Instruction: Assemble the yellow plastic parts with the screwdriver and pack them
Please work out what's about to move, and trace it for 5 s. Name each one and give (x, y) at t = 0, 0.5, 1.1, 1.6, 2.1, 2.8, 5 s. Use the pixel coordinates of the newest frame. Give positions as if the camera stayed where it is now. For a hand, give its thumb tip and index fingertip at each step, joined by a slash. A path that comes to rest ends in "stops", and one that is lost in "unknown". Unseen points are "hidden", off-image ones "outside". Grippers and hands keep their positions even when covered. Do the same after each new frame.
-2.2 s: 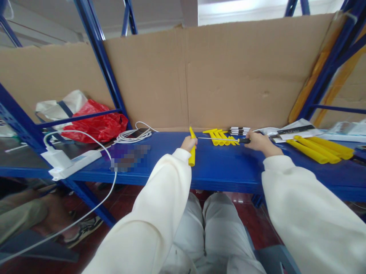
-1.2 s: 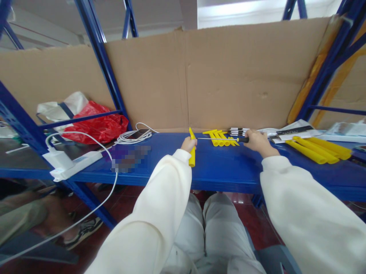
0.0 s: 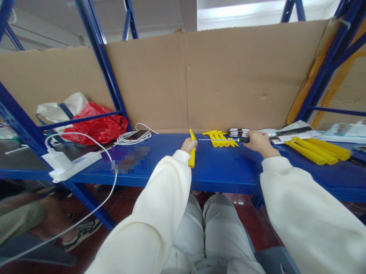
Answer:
yellow plastic T-shaped scraper: (193, 148) (193, 149) (194, 149) (205, 150) (209, 152) (208, 153) hidden
black and yellow screwdriver: (231, 140) (231, 139) (225, 147) (210, 150) stops
left hand: (196, 145)/(198, 143) (196, 146)/(198, 143) (198, 145)/(199, 143) (211, 147)/(212, 146) (216, 148)/(217, 148) (215, 151)/(217, 149) unknown
right hand: (244, 142)/(243, 138) (243, 141)/(242, 138) (237, 148)/(233, 145) (218, 146)/(218, 144) (219, 141)/(218, 143) (220, 143)/(219, 145) (253, 138)/(251, 136)

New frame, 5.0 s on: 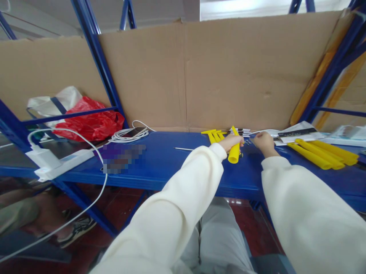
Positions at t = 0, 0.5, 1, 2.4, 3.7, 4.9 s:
yellow plastic T-shaped scraper: hidden (244, 143) (239, 142) (191, 149) (195, 150) (191, 147)
black and yellow screwdriver: (188, 149) (188, 149) (188, 149) (188, 149) (212, 152) (230, 134)
right hand: (254, 138)/(252, 137) (257, 138)/(254, 137) (252, 143)/(247, 140) (247, 145)/(240, 144) (223, 156)/(224, 154) (247, 136)/(245, 132)

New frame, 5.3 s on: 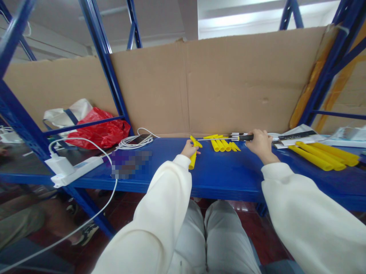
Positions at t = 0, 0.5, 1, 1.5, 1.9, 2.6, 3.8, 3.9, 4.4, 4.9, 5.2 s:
right hand: (248, 140)/(246, 137) (247, 141)/(246, 138) (247, 140)/(246, 136) (247, 141)/(246, 131) (246, 143)/(247, 140) (245, 144)/(246, 140) (242, 144)/(247, 142) (242, 145)/(247, 143) (244, 143)/(245, 138) stops

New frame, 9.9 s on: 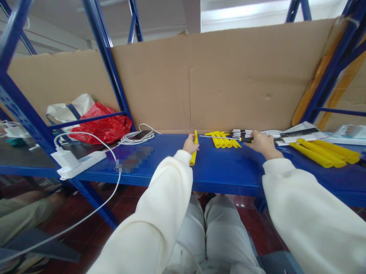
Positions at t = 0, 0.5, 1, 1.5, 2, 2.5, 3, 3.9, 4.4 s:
black and yellow screwdriver: (233, 139) (233, 139) (233, 139) (233, 141) (234, 142) (234, 142) (236, 143) (239, 145) (240, 147)
right hand: (245, 142)/(248, 138) (246, 143)/(246, 141) (245, 143)/(245, 140) (244, 145)/(244, 142) (244, 146)/(245, 143) (243, 146)/(244, 147) (245, 147)/(247, 144) (248, 149)/(249, 145) (250, 152)/(252, 148)

